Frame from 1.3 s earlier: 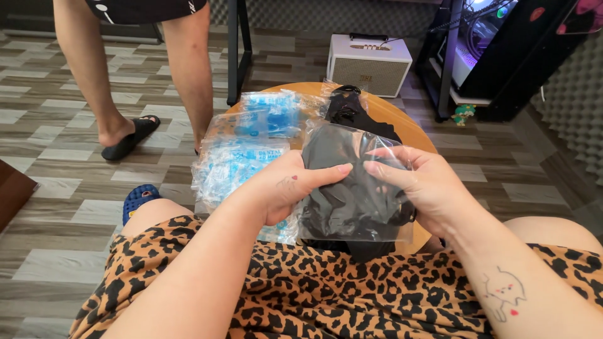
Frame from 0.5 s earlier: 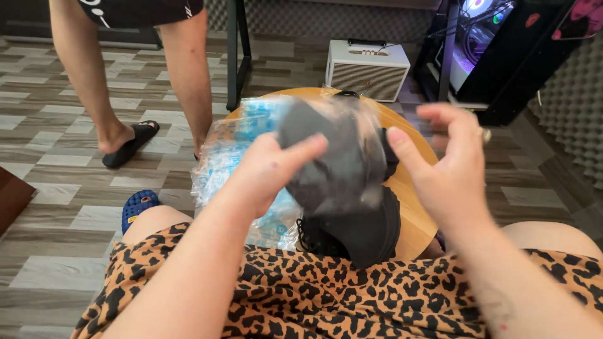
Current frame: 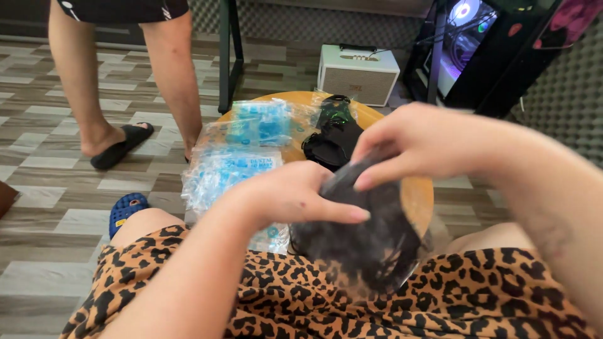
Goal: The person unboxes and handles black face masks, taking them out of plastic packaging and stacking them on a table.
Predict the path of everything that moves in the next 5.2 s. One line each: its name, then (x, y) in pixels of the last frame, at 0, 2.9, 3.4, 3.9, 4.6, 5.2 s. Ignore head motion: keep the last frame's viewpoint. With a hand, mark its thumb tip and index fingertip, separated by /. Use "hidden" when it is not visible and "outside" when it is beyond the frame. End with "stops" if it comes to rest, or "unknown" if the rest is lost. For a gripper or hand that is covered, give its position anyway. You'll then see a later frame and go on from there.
left hand: (364, 217)/(329, 217) (332, 194)/(334, 203) (326, 196)/(326, 203) (239, 169)/(243, 175) (234, 198)/(230, 199) (250, 198)/(239, 206)

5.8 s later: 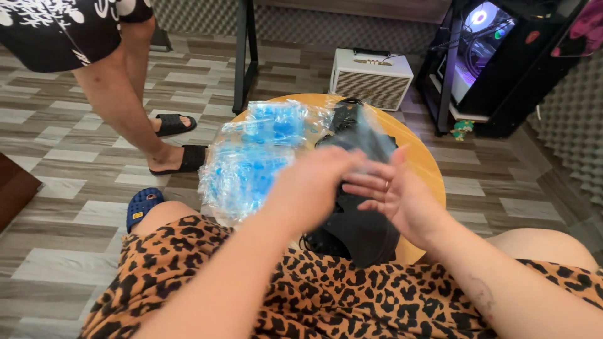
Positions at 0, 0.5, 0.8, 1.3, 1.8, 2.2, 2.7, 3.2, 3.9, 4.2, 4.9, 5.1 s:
empty clear plastic bag: (366, 151) (349, 178) (301, 192) (250, 194) (250, 188) stops
black face mask: (362, 231) (362, 231) (362, 231) (362, 227) (360, 220) (360, 219) (363, 215) (372, 205) (369, 211) (360, 201) (289, 163) (293, 169)
black face mask: hidden hidden hidden hidden hidden hidden hidden hidden hidden hidden (363, 215) (370, 198)
left hand: (327, 172)/(363, 155) (350, 169)/(331, 157) (301, 170)/(290, 172) (224, 176)/(188, 170) (301, 198)/(293, 190) (333, 250)/(316, 259) (299, 198)/(296, 206) (311, 172)/(307, 182) (330, 174)/(323, 181) (362, 177)/(356, 192) (266, 147)/(270, 131) (269, 148)/(281, 134)
right hand: (398, 151)/(357, 169) (360, 174)/(344, 165) (350, 171)/(332, 171) (367, 242)/(378, 200) (365, 236)/(390, 215) (372, 218)/(380, 190) (376, 210)/(385, 203) (391, 187)/(395, 182) (387, 190)/(384, 190) (376, 171)/(372, 178) (381, 208)/(390, 199) (389, 186)/(388, 182)

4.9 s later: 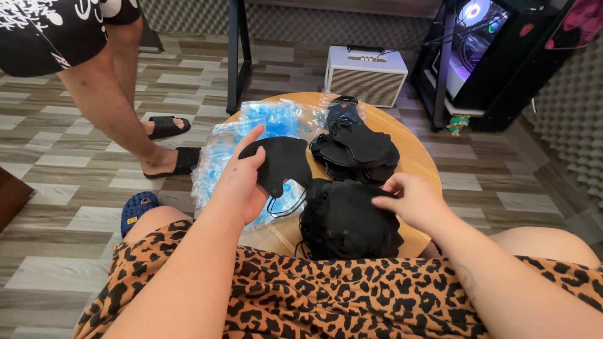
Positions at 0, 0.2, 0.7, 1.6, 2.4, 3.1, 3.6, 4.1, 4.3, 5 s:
black face mask: (360, 213) (366, 195) (349, 190) (352, 198) (344, 190) (300, 168) (293, 167) hidden hidden hidden
black face mask: hidden hidden hidden hidden hidden (357, 212) (372, 190) (351, 184) (351, 189) (354, 195)
left hand: (259, 148)/(262, 131) (261, 148)/(273, 134) (289, 141)/(341, 149) (354, 172)/(353, 158) (329, 162)/(340, 148) (282, 152)/(290, 138) (262, 149)/(278, 136) (289, 143)/(332, 150) (273, 147)/(344, 152) (335, 159)/(349, 151)
right hand: (377, 205)/(386, 196) (384, 183)/(383, 179) (360, 174)/(362, 175) (361, 181)/(365, 177) (366, 179)/(369, 161) (367, 221)/(382, 202) (385, 176)/(392, 166) (361, 165)/(364, 160) (358, 170)/(361, 167) (355, 174)/(360, 170)

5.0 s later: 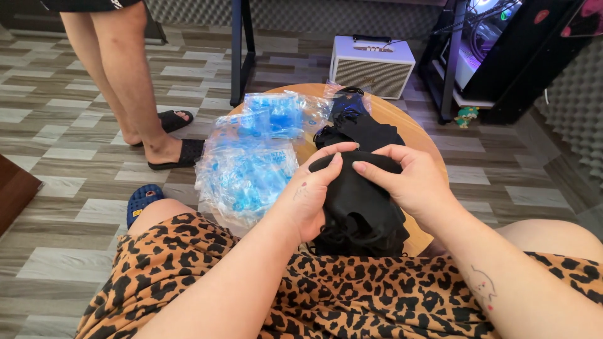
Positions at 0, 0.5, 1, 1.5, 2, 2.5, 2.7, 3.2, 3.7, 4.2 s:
black face mask: (358, 188) (354, 185) (351, 183) (346, 179) (304, 164) (304, 169) hidden hidden hidden hidden
black face mask: hidden hidden hidden hidden (364, 205) (394, 161) (359, 175) (352, 185) stops
left hand: (339, 151)/(354, 143) (346, 150)/(353, 142) (339, 152)/(349, 141) (328, 148)/(338, 137) (281, 142)/(290, 132) (280, 143)/(294, 133) (274, 132)/(320, 141) (269, 129)/(342, 143) (343, 139)/(347, 136) (331, 136)/(343, 151)
right hand: (359, 167)/(364, 163) (371, 159)/(381, 154) (373, 156)/(382, 154) (378, 156)/(374, 160) (381, 208)/(395, 196) (411, 149)/(412, 141) (380, 150)/(382, 140) (359, 159)/(365, 149) (359, 156)/(364, 153) (356, 157)/(361, 154)

